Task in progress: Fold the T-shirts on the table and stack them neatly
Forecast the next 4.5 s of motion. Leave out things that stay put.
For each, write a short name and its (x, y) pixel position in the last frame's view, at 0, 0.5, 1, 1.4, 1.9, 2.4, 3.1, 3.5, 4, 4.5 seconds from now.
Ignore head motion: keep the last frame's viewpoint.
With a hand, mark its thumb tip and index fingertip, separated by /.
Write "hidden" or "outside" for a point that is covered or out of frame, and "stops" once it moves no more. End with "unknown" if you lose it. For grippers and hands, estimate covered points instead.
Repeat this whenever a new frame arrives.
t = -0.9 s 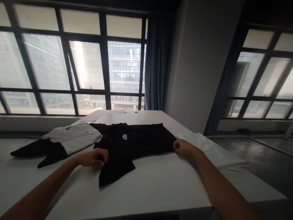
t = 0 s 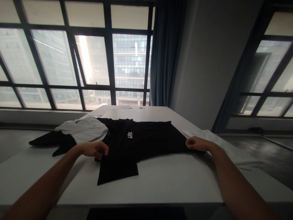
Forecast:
left hand: (101, 162)/(103, 158) (113, 137)/(111, 135) (104, 144)/(104, 141) (103, 147)/(104, 141) (108, 144)/(108, 139) (108, 131)/(107, 132) (102, 149)/(103, 144) (104, 150)/(101, 146) (99, 154)/(101, 147) (121, 147)/(123, 141)
right hand: (188, 149)/(189, 149) (178, 135)/(178, 133) (184, 144)/(184, 139) (184, 142)/(185, 137) (185, 137)/(183, 134) (184, 139)/(181, 135) (177, 144)/(174, 141) (185, 144)/(182, 139) (190, 146)/(185, 141) (174, 142)/(172, 141)

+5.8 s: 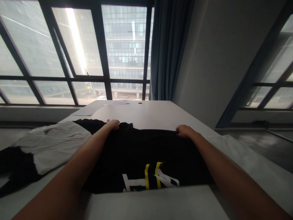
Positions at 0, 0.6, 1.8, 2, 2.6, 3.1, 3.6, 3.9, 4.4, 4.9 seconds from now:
black T-shirt with yellow and white print: (146, 159) (144, 159) (146, 163) (145, 160) (163, 152) (148, 145) (154, 156) (144, 150) (147, 150) (132, 163)
left hand: (118, 128)/(120, 125) (101, 134)/(107, 128) (114, 185)/(117, 164) (112, 177)/(117, 161) (131, 141)/(135, 136) (120, 126)/(124, 122) (128, 128)/(134, 123) (123, 123)/(126, 117) (137, 152)/(138, 142) (116, 173)/(122, 164)
right hand: (178, 136)/(176, 133) (195, 146)/(188, 141) (185, 156)/(181, 150) (188, 151)/(183, 146) (208, 154)/(204, 152) (186, 163)/(180, 157) (185, 174)/(183, 167) (173, 165)/(165, 161) (175, 171)/(163, 161) (157, 183)/(151, 185)

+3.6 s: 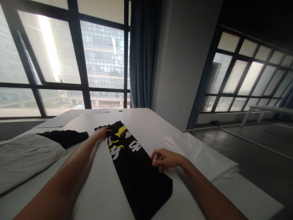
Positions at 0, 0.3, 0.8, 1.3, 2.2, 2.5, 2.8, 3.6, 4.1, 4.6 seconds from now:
black T-shirt with yellow and white print: (130, 159) (121, 155) (122, 153) (107, 164) (105, 168) (105, 169) (106, 167) (108, 160) (107, 161) (108, 163)
left hand: (106, 136)/(112, 131) (101, 131)/(104, 125) (113, 157)/(115, 148) (89, 180)/(96, 171) outside outside/(73, 216) (78, 197)/(83, 196) (87, 175)/(89, 164) (82, 182)/(85, 180) (75, 209)/(88, 189)
right hand: (151, 166)/(152, 162) (143, 162)/(138, 160) (145, 166)/(135, 160) (128, 179)/(122, 182) (129, 184)/(126, 187) (133, 177)/(125, 179) (131, 181)/(121, 183) (126, 163)/(125, 153) (127, 164)/(121, 154) (136, 173)/(123, 166)

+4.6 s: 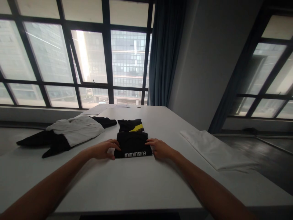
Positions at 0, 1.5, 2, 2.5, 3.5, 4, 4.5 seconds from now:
black T-shirt with yellow and white print: (133, 141) (135, 141) (132, 143) (133, 142) (175, 131) (215, 144) (215, 144)
left hand: (116, 159)/(121, 152) (131, 149)/(131, 140) (124, 145)/(124, 137) (123, 145)/(121, 137) (123, 146)/(121, 139) (123, 146)/(121, 139) (121, 142)/(120, 137)
right hand: (153, 151)/(144, 144) (140, 145)/(138, 139) (141, 144)/(145, 136) (138, 138)/(143, 138) (180, 122)/(179, 116) unknown

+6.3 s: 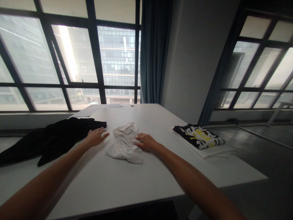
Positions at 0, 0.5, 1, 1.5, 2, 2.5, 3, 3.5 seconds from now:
plain white T-shirt: (125, 144) (130, 141) (127, 131) (136, 134) (130, 139) (129, 135) (129, 134) hidden
left hand: (109, 135)/(107, 131) (113, 139)/(113, 139) (92, 124)/(93, 125) (116, 146)/(121, 144) (102, 129)/(103, 128) (103, 136)/(106, 133) (88, 130)/(90, 128) unknown
right hand: (135, 145)/(134, 141) (152, 125)/(152, 127) (161, 116)/(160, 119) (165, 116)/(164, 119) (167, 121)/(168, 125) (153, 132)/(152, 132) (168, 122)/(168, 124) unknown

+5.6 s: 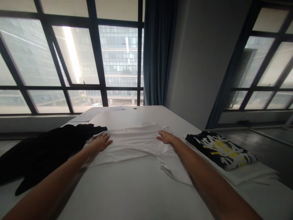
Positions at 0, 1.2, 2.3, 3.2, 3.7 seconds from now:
plain white T-shirt: (135, 144) (136, 146) (136, 156) (131, 154) (133, 167)
left hand: (112, 141)/(110, 137) (91, 163)/(92, 159) (90, 165)/(93, 157) unknown
right hand: (157, 138)/(158, 133) (180, 141)/(177, 142) (178, 141)/(177, 138) (172, 147)/(172, 142) (178, 163)/(175, 150)

